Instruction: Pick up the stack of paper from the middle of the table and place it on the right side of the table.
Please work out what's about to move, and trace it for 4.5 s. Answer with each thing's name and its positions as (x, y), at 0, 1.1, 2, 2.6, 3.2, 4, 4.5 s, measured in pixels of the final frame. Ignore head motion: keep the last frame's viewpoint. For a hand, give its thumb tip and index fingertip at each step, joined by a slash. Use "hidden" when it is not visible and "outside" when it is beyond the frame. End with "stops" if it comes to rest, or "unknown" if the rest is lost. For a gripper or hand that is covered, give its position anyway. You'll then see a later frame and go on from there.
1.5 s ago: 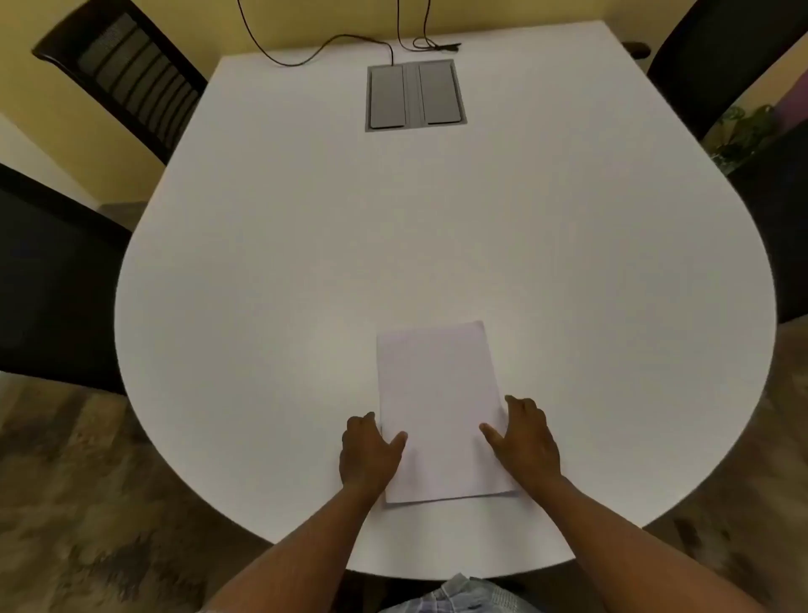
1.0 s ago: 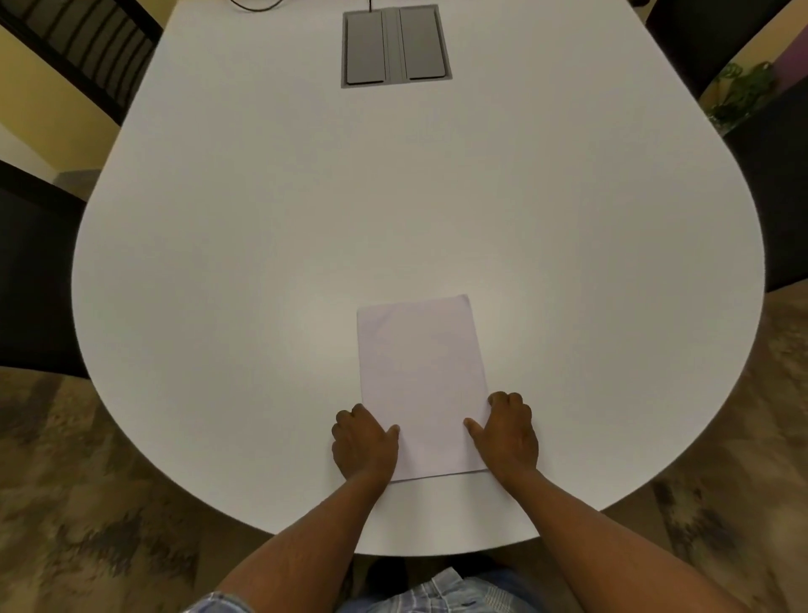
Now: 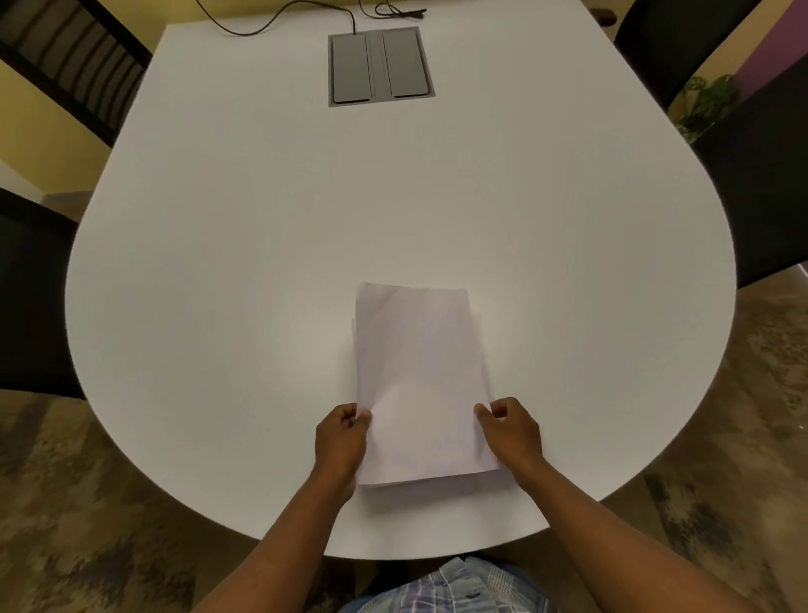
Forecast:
white paper sheet: (420, 383) (671, 440) outside outside outside outside outside
left hand: (364, 411)/(366, 407) (604, 426)/(603, 425) outside outside outside outside outside
right hand: (479, 405)/(488, 412) (750, 507)/(754, 503) outside outside outside outside outside

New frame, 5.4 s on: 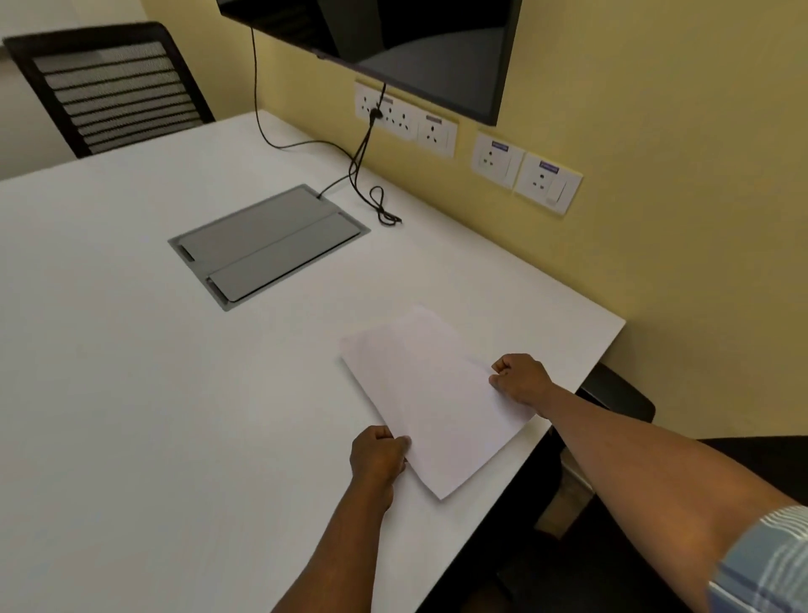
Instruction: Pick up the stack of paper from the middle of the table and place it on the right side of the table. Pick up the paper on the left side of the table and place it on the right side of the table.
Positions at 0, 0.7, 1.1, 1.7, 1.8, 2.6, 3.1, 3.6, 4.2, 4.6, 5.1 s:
white paper sheet: (436, 398) (416, 404) (426, 394) stops
left hand: (405, 443)/(399, 444) (441, 465)/(395, 435) (442, 464)/(392, 428) (273, 485)/(188, 431) (167, 587)/(41, 504) unknown
right hand: (495, 379)/(494, 379) (453, 429)/(471, 393) (454, 420)/(469, 384) (375, 421)/(397, 331) (324, 473)/(352, 343) unknown

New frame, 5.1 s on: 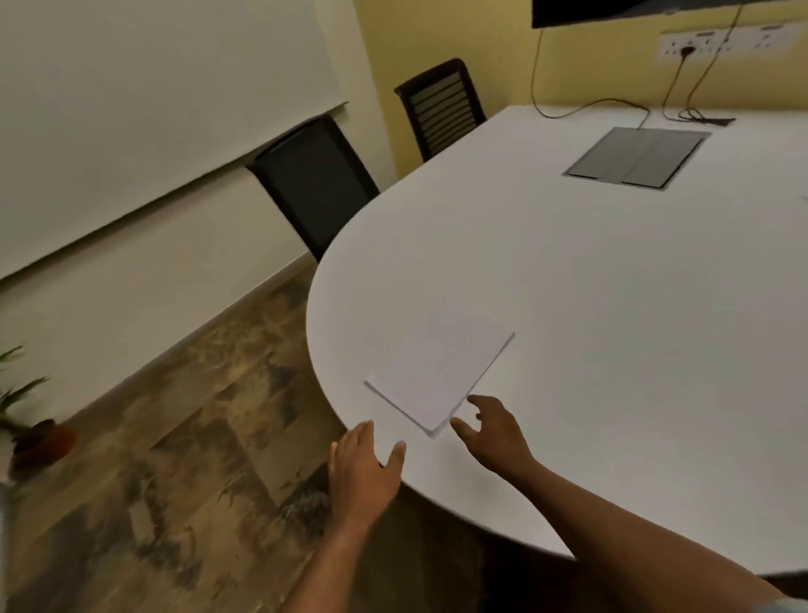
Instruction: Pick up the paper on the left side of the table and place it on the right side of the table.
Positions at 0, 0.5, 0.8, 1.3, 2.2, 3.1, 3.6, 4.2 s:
white paper sheet: (439, 368) (439, 368) (439, 368) (439, 368) (457, 360) (760, 471) outside outside
left hand: (401, 439)/(368, 419) (417, 354)/(389, 340) (424, 351)/(395, 336) (420, 359)/(400, 341) (425, 323)/(427, 323) (661, 433)/(662, 430) (799, 365)/(795, 374) outside
right hand: (452, 420)/(469, 399) (483, 369)/(492, 372) (468, 375)/(488, 375) (460, 374)/(479, 377) (495, 359)/(494, 375) outside outside outside

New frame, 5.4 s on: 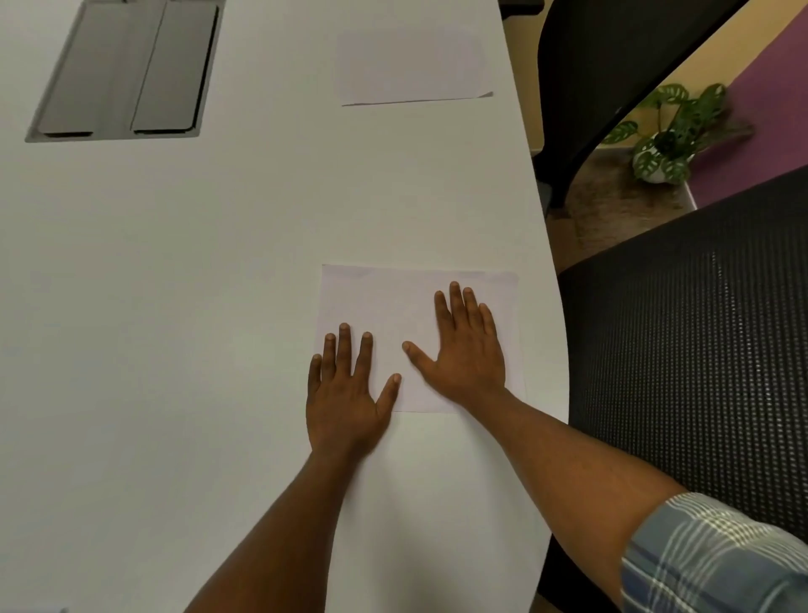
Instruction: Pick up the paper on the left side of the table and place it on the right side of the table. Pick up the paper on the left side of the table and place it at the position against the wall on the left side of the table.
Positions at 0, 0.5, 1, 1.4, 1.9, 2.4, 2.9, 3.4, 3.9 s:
left hand: (390, 375)/(361, 332) (338, 426)/(285, 384) outside outside outside outside outside outside outside
right hand: (410, 340)/(445, 291) (376, 379)/(405, 314) outside/(200, 551) outside outside outside outside outside outside

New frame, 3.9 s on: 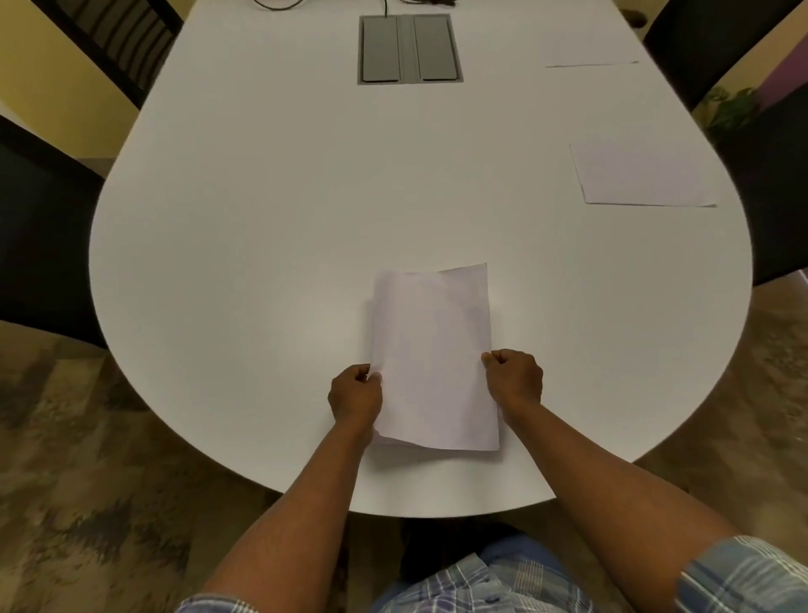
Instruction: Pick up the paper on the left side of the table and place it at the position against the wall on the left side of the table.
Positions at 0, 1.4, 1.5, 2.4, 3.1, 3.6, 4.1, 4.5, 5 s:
white paper sheet: (433, 358) outside outside outside outside outside outside outside outside
left hand: (373, 375)/(371, 367) outside outside outside outside outside outside outside outside
right hand: (489, 354)/(484, 362) outside outside outside outside outside outside outside outside

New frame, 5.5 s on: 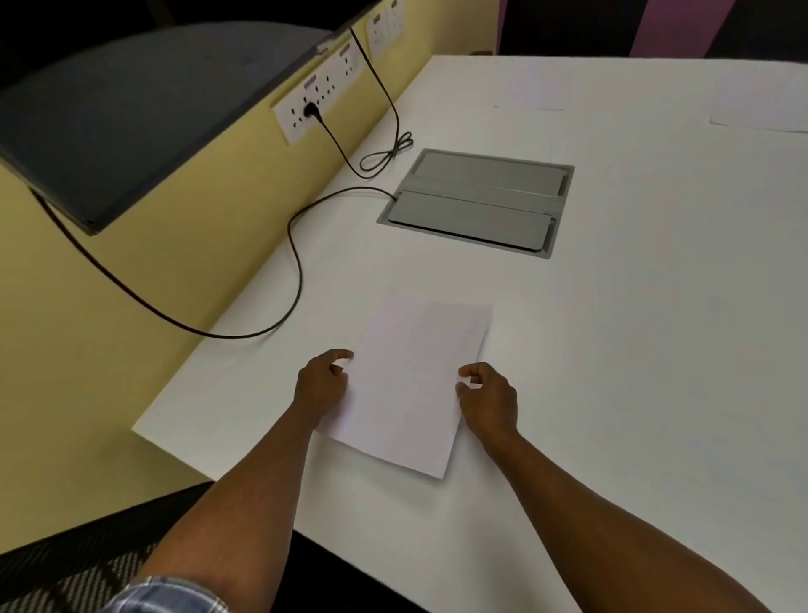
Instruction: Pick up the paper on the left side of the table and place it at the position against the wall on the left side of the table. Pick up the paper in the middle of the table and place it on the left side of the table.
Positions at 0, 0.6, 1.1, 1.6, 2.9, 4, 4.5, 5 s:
left hand: (336, 378)/(354, 359) (368, 395)/(359, 376) (362, 393)/(341, 367) (418, 520)/(347, 440) unknown
right hand: (461, 383)/(461, 371) (441, 417)/(459, 393) (449, 432)/(466, 369) (580, 577)/(618, 429) unknown

